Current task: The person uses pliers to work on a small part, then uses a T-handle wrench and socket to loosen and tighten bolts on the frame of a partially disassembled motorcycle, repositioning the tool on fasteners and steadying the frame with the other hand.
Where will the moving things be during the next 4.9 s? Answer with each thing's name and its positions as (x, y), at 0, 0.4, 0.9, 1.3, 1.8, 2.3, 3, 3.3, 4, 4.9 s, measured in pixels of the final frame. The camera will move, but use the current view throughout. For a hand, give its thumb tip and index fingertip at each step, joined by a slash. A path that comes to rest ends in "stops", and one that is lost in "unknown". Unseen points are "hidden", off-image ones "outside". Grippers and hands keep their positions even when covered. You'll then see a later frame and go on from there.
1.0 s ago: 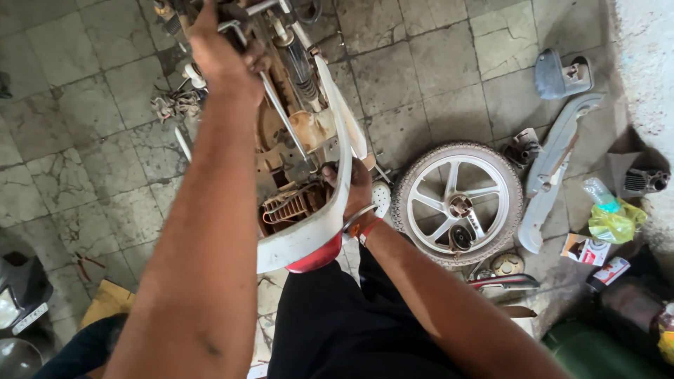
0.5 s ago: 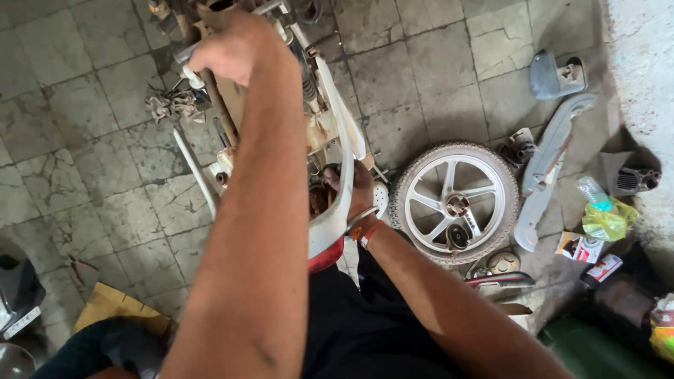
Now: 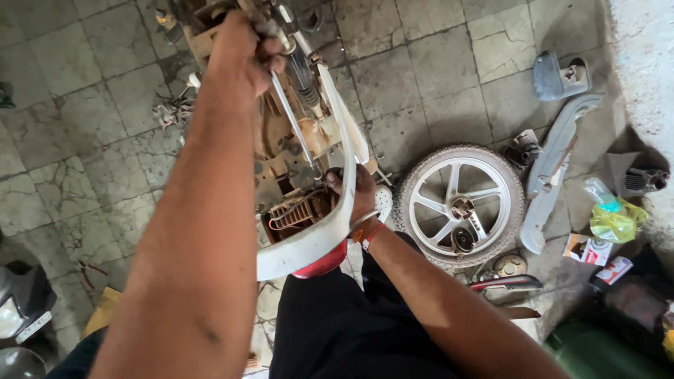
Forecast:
metal T-handle socket wrench: (278, 89) (277, 98) (279, 107) (274, 104) (275, 97) (274, 100) (274, 104) (277, 125) (288, 106) (271, 99)
left hand: (260, 19)/(258, 26) (275, 50)/(266, 55) (258, 60)/(244, 47) (269, 61)/(241, 47) (263, 56)/(254, 27) (253, 63)/(272, 48) (247, 37)/(240, 33) (215, 38)/(233, 40) outside (264, 30)/(303, 10)

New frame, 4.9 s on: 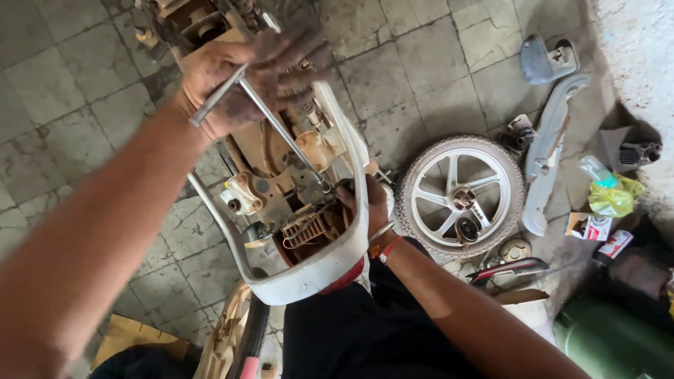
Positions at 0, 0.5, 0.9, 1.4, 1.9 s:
metal T-handle socket wrench: (276, 124) (281, 122) (272, 122) (291, 120) (276, 123)
left hand: (265, 55)/(301, 29) (243, 41)/(250, 28) (246, 74)/(235, 68) (296, 30)/(330, 25) (266, 93)/(274, 84)

